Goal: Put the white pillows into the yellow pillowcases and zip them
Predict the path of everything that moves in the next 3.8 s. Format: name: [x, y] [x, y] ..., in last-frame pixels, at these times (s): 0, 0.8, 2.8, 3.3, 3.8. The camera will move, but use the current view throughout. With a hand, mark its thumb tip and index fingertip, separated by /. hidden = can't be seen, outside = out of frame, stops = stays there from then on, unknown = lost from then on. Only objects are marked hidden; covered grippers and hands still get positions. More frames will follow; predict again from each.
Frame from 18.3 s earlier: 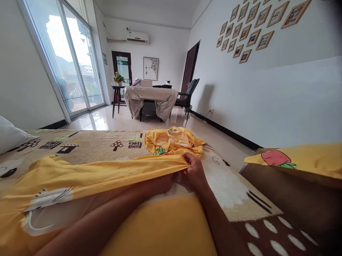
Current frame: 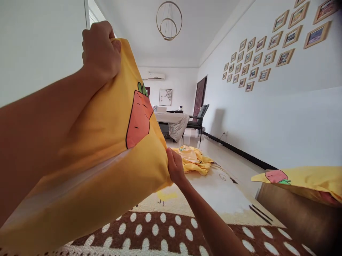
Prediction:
white pillow in yellow pillowcase: [91, 156] [91, 161] [97, 175] [101, 175] [112, 172]
left hand: [117, 44]/[118, 49] [132, 49]/[125, 60] unknown
right hand: [167, 148]/[168, 159] [178, 162]/[179, 164] [165, 177]/[163, 174] [144, 193]/[149, 187] [161, 202]/[159, 202]

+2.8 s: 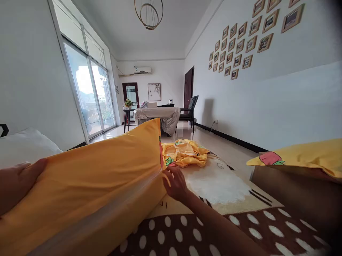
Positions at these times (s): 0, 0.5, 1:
white pillow in yellow pillowcase: [83, 192] [87, 192] [100, 186]
right hand: [164, 179]/[161, 175] [144, 202]/[148, 194] [163, 207]/[161, 208]

